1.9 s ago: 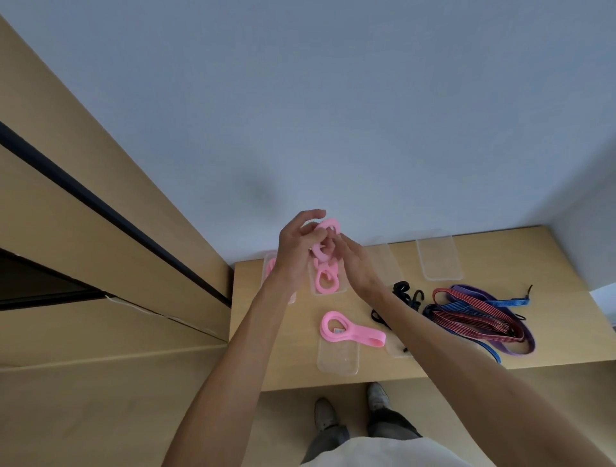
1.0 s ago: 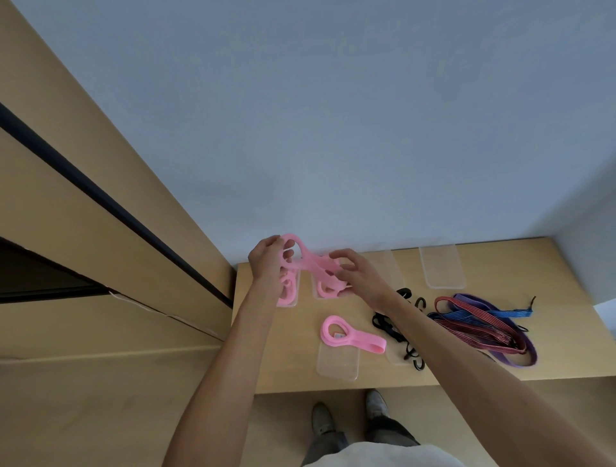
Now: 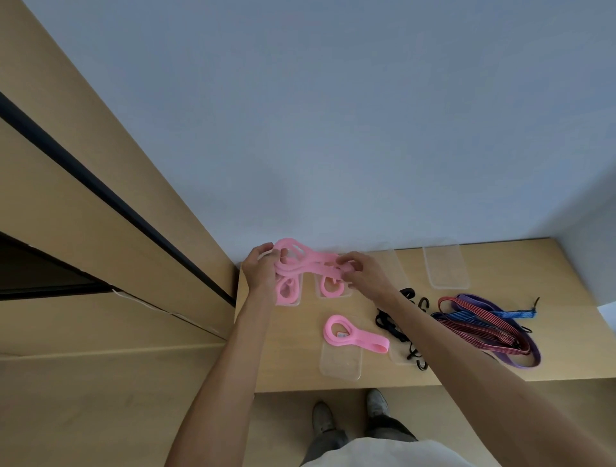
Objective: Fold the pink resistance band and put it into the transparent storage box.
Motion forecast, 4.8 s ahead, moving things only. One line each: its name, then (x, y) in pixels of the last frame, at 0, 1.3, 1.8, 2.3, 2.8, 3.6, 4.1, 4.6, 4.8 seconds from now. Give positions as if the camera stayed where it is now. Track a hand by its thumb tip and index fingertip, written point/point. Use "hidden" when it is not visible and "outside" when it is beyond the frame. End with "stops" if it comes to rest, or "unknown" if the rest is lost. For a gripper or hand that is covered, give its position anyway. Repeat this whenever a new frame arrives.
pink figure-eight resistance band: (311, 262) (303, 266) (317, 266) (315, 261) (330, 263) (345, 257) (337, 268) (331, 271) (330, 272)
left hand: (279, 255)/(274, 248) (280, 253)/(281, 243) (309, 252)/(313, 247) (307, 244)/(304, 242) (322, 251)/(310, 255) (337, 249)/(334, 251) (332, 268)/(328, 266) (323, 274)/(322, 275) (324, 274)/(323, 277)
right hand: (347, 280)/(337, 264) (323, 260)/(329, 271) (320, 249)/(324, 253) (314, 259)/(312, 255) (340, 263)/(341, 266) (359, 249)/(354, 250) (347, 267)/(350, 259) (340, 273)/(340, 265) (338, 276)/(341, 269)

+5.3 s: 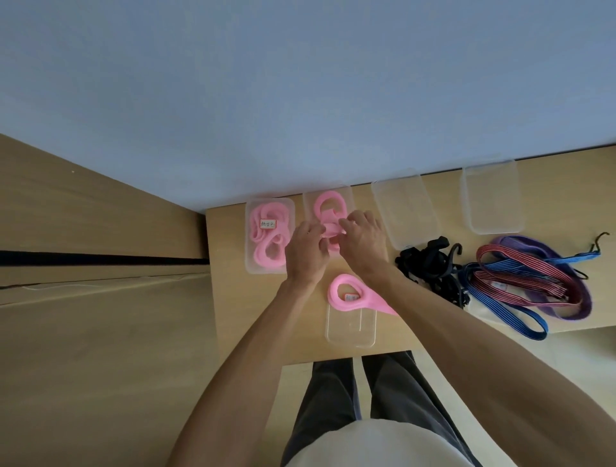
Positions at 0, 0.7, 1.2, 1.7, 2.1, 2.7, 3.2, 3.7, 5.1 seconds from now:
pink figure-eight resistance band: (364, 298) (356, 292) (359, 276) (420, 232) (412, 273) (335, 236) (315, 248) (304, 226) (328, 236)
left hand: (320, 240)/(323, 234) (338, 297)/(331, 292) (361, 283)/(353, 274) (395, 235)/(411, 219) (394, 267)/(396, 253) (215, 247)/(218, 215) (331, 277)/(319, 230) (247, 189)/(266, 185) (327, 240)/(348, 226)
right hand: (346, 238)/(343, 230) (363, 294)/(357, 279) (380, 273)/(373, 269) (457, 210)/(460, 194) (429, 240)/(425, 248) (445, 187)/(396, 203) (326, 209)/(318, 226) (334, 273)/(321, 294) (323, 232)/(324, 260)

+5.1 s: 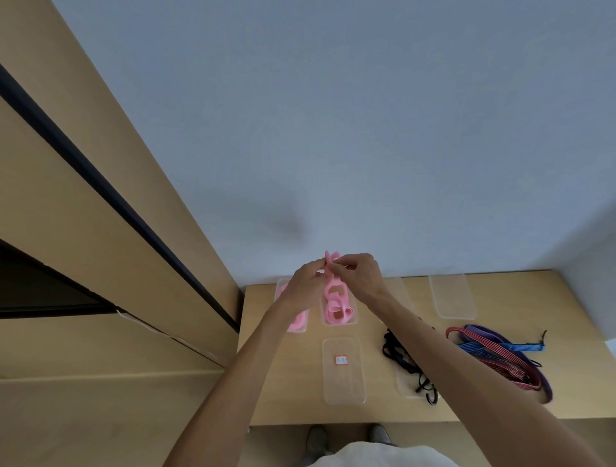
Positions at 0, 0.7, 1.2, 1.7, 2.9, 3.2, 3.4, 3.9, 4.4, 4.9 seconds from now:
pink figure-eight resistance band: (332, 266) (345, 267) (343, 276) (337, 279) (335, 297) stops
transparent lid with label: (343, 371) (343, 371) (343, 371) (343, 371) (343, 371) (343, 371) (343, 371) (343, 371) (346, 369) (359, 367)
left hand: (331, 266)/(342, 263) (308, 281)/(315, 277) (346, 285)/(333, 280) (338, 284)/(324, 272) (327, 303)/(327, 305) (328, 300)/(325, 295) (328, 298)/(327, 298) (318, 312)/(323, 310) (322, 362)/(324, 362) (338, 359)/(341, 360)
right hand: (330, 262)/(329, 277) (378, 257)/(365, 251) (363, 245)/(355, 249) (338, 274)/(348, 255) (344, 298)/(346, 285) (343, 309)/(340, 301) (346, 310)/(339, 300) (348, 307)/(350, 301) (359, 356)/(366, 351) (370, 355)/(375, 344)

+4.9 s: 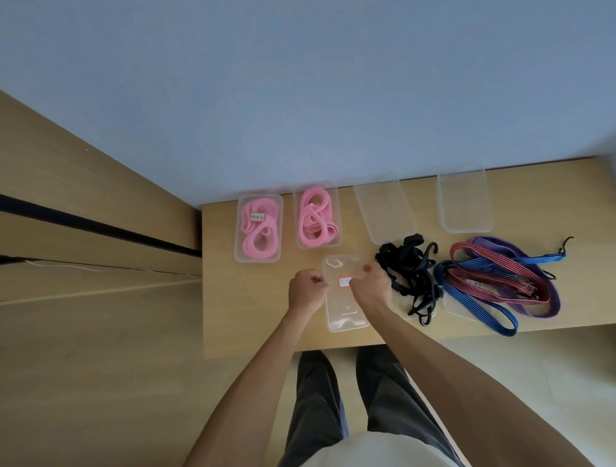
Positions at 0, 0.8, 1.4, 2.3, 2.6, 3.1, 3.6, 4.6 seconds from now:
pink figure-eight resistance band: (316, 216) (316, 216) (316, 216) (319, 244) (319, 245) (319, 253) (321, 257) (313, 244)
transparent lid with label: (346, 293) (313, 224) (317, 214) (321, 246) (320, 247) (320, 254) (322, 257) (314, 244)
transparent storage box: (318, 217) (318, 217) (318, 218) (321, 248) (321, 248) (320, 255) (322, 259) (314, 245)
left hand: (319, 291)/(324, 293) (282, 223)/(291, 219) (286, 212)/(295, 214) (307, 240)/(301, 218) (309, 237)/(300, 217) (309, 248)/(300, 215) (294, 278)/(293, 274) (273, 270)/(273, 241)
right hand: (358, 283)/(364, 269) (337, 218)/(335, 208) (343, 208)/(340, 200) (346, 242)/(338, 211) (341, 246)/(341, 212) (323, 250)/(331, 214) (327, 257)/(350, 228) (331, 274)/(315, 240)

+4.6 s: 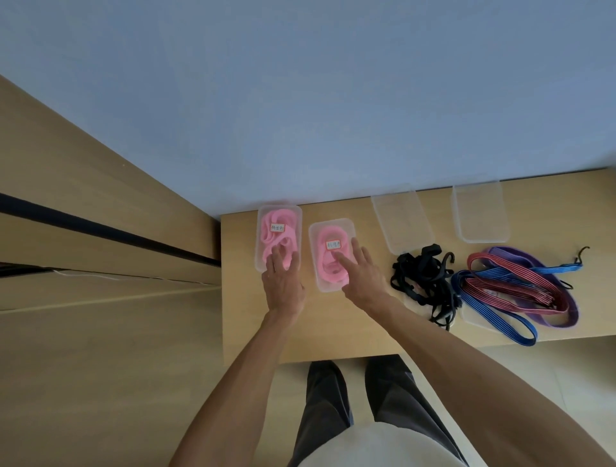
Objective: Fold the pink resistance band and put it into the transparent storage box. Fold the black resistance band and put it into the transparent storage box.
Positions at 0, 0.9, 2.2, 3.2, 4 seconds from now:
pink figure-eight resistance band: (333, 254) (331, 225) (335, 228) stops
transparent lid with label: (334, 254) (332, 225) stops
transparent storage box: (334, 255) (332, 226) stops
lidded transparent box of pink bands: (278, 238) (287, 229) (296, 237) stops
black resistance band with hooks: (424, 275) (424, 275) (409, 272) (417, 270) (419, 263)
left hand: (293, 280)/(293, 251) (301, 263)/(306, 252) (461, 314)/(455, 317) (454, 269)/(469, 263) (401, 291)/(388, 277)
right hand: (351, 284)/(335, 250) (350, 257)/(335, 223) (481, 298)/(470, 290) (444, 305)/(444, 280) (486, 241)/(479, 224)

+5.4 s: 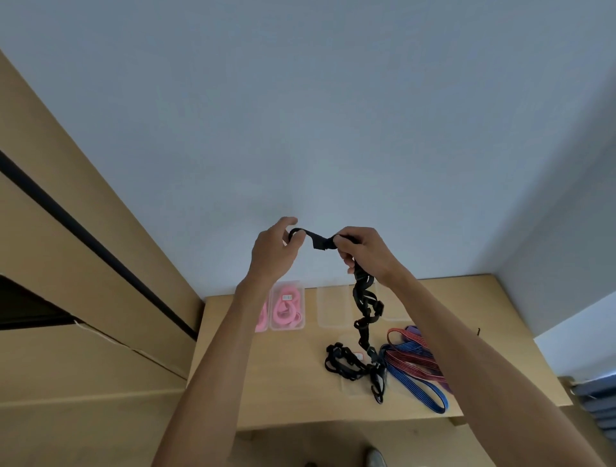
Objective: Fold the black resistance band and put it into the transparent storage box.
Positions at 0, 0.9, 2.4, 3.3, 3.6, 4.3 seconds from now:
black resistance band with hooks: (364, 289) (335, 299) (345, 264) (336, 267) (321, 274) (352, 277)
left hand: (300, 231)/(301, 228) (298, 237)/(305, 245) (308, 255)/(317, 265) (310, 262)/(317, 262) (291, 266)/(293, 276) (326, 283)/(338, 282)
right hand: (337, 240)/(335, 250) (313, 263)/(314, 270) (329, 240)/(328, 249) (326, 260)/(320, 269) (324, 289)/(322, 282) (343, 244)/(339, 249)

